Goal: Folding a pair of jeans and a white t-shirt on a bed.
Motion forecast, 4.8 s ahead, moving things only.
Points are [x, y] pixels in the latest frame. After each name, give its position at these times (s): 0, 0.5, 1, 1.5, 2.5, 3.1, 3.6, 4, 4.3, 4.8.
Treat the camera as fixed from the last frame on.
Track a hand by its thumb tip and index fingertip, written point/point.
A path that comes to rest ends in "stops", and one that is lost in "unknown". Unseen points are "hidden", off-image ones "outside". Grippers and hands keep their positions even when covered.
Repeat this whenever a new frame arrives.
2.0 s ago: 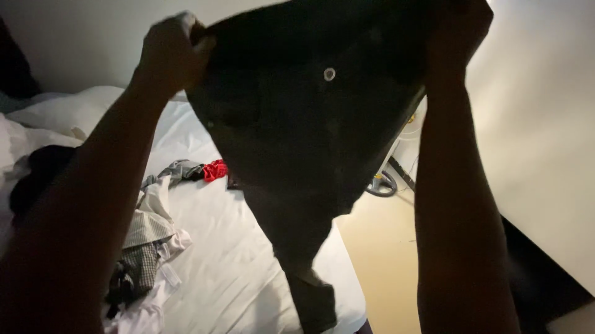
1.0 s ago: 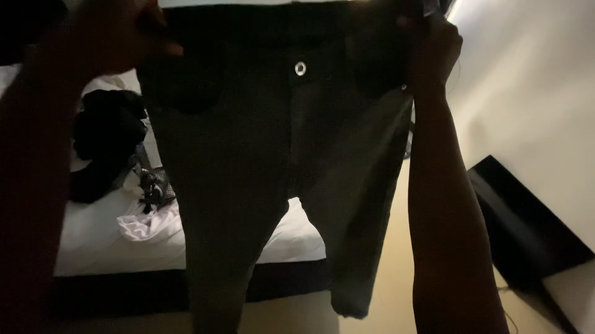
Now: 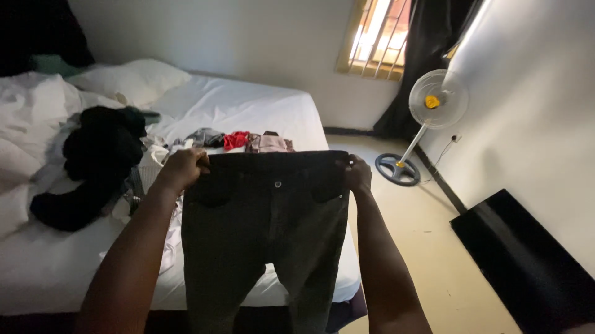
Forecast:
dark grey jeans: [268, 237] [264, 214] [263, 207] [259, 217] [263, 231] stops
left hand: [207, 170]/[206, 162] [214, 145]/[217, 143] [225, 161]/[225, 161] [258, 190]/[249, 178] [254, 185]/[247, 172] [253, 184]/[247, 171] [253, 187]/[247, 174] [253, 194]/[244, 179] [252, 209]/[245, 199] [248, 211]/[237, 203]
right hand: [337, 161]/[343, 159] [318, 144]/[323, 145] [300, 164]/[302, 163] [260, 188]/[269, 176] [269, 183]/[273, 172] [277, 181]/[290, 168] [266, 197]/[276, 183] [264, 192]/[274, 179] [256, 203]/[266, 190] [268, 216]/[280, 203]

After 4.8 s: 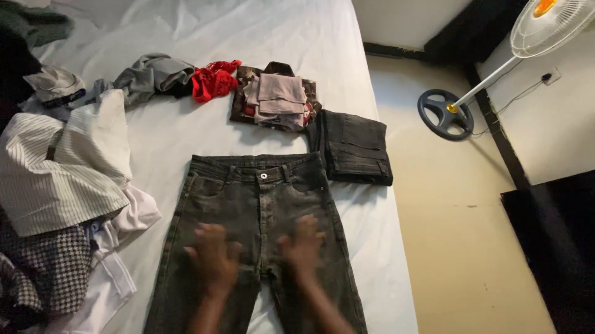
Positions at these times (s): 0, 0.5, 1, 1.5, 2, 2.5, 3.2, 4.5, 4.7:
left hand: [241, 245]/[222, 226] [224, 255]/[203, 231] [252, 254]/[233, 227] [234, 253]/[210, 225] [240, 273]/[210, 226] [241, 275]/[212, 229] [243, 276]/[214, 229] [252, 210]/[235, 189] [242, 201]/[224, 179]
right hand: [276, 242]/[296, 219] [303, 245]/[322, 221] [283, 249]/[302, 221] [310, 242]/[326, 218] [306, 243]/[322, 219] [308, 245]/[324, 222] [310, 244]/[325, 222] [274, 209]/[287, 185] [302, 198]/[317, 177]

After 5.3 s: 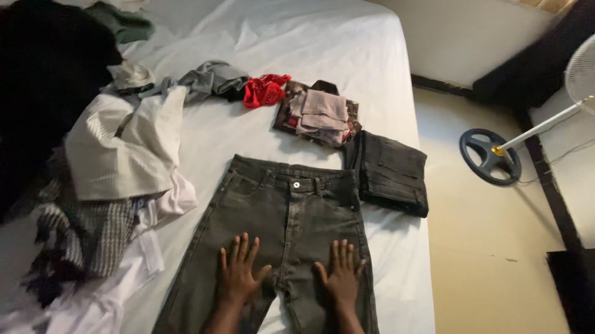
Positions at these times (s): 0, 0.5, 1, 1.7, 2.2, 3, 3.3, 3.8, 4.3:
dark grey jeans: [286, 250] [286, 250] [286, 250] [306, 241] [317, 242] [324, 255] [311, 254] [304, 250] [304, 248]
left hand: [268, 264]/[255, 237] [231, 289]/[217, 261] [230, 321]/[215, 287] [198, 322]/[178, 303] [243, 325]/[244, 314] outside outside/[363, 332] [348, 283]/[340, 265] [348, 268]/[342, 239]
right hand: [315, 263]/[335, 241] [335, 286]/[354, 267] [298, 306]/[325, 286] [246, 324]/[279, 300] [249, 291]/[257, 290] [316, 238]/[322, 234] [348, 237]/[355, 242] [358, 235]/[365, 238] [345, 304]/[350, 276]

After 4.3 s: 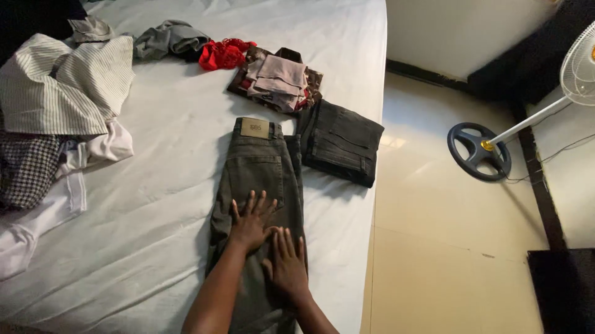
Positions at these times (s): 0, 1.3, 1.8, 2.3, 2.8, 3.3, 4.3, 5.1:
dark grey jeans: [258, 223] [263, 254] [262, 256] [266, 245] [273, 246] [279, 244] [270, 307] outside
left hand: [277, 228]/[274, 200] [267, 282]/[268, 255] outside/[230, 323] outside outside outside outside outside
right hand: [264, 260]/[273, 232] outside outside outside outside outside outside outside

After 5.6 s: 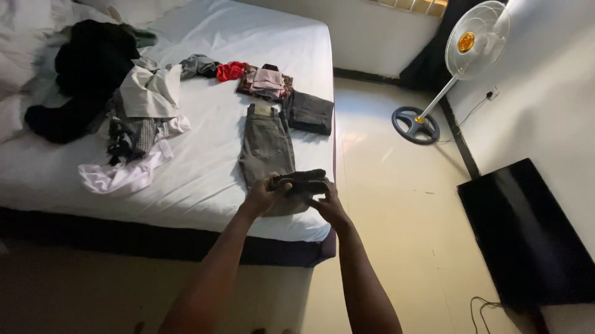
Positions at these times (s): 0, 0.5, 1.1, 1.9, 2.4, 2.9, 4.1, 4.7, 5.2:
dark grey jeans: [272, 162] [277, 144] [277, 136] [281, 117] [275, 111] [274, 118] [270, 135] [263, 138] [261, 151]
left hand: [290, 185]/[285, 182] [275, 150]/[276, 158] [273, 148]/[266, 144] [278, 108]/[266, 97] [268, 113]/[266, 117] [277, 142]/[273, 118] [262, 153]/[258, 144] [256, 154]/[246, 159] [257, 169]/[240, 174]
right hand: [308, 200]/[315, 174] [304, 147]/[299, 146] [293, 139]/[300, 113] [302, 126]/[300, 120] [289, 109]/[292, 103] [293, 117]/[305, 113] [293, 148]/[289, 136] [281, 145]/[285, 150] [279, 175]/[277, 165]

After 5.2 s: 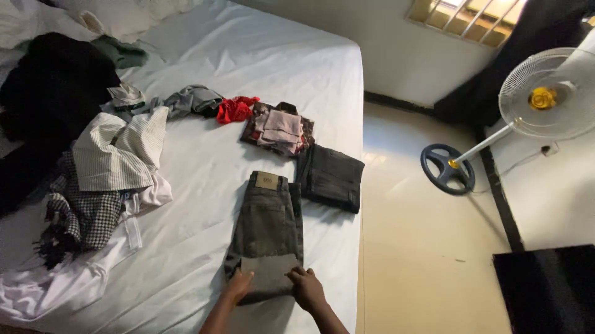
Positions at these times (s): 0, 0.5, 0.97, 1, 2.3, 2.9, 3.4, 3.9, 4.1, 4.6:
dark grey jeans: [267, 241] [270, 223] [272, 223] [271, 221] [270, 232] [271, 228] [272, 239] [274, 247] [273, 246] [272, 230]
left hand: [259, 266]/[238, 263] [257, 263]/[249, 238] [252, 247]/[243, 247] [252, 245]/[240, 252] [272, 240]/[259, 225] [273, 230]/[262, 212] [258, 228]/[242, 215] [257, 257]/[245, 251] [257, 277]/[247, 266] [252, 222]/[238, 221]
right hand: [289, 289]/[287, 271] [292, 253]/[292, 242] [289, 248]/[290, 242] [289, 245]/[290, 241] [275, 240]/[284, 224] [273, 229]/[287, 212] [283, 224]/[298, 208] [293, 249]/[299, 232] [299, 271]/[298, 250] [296, 217]/[301, 224]

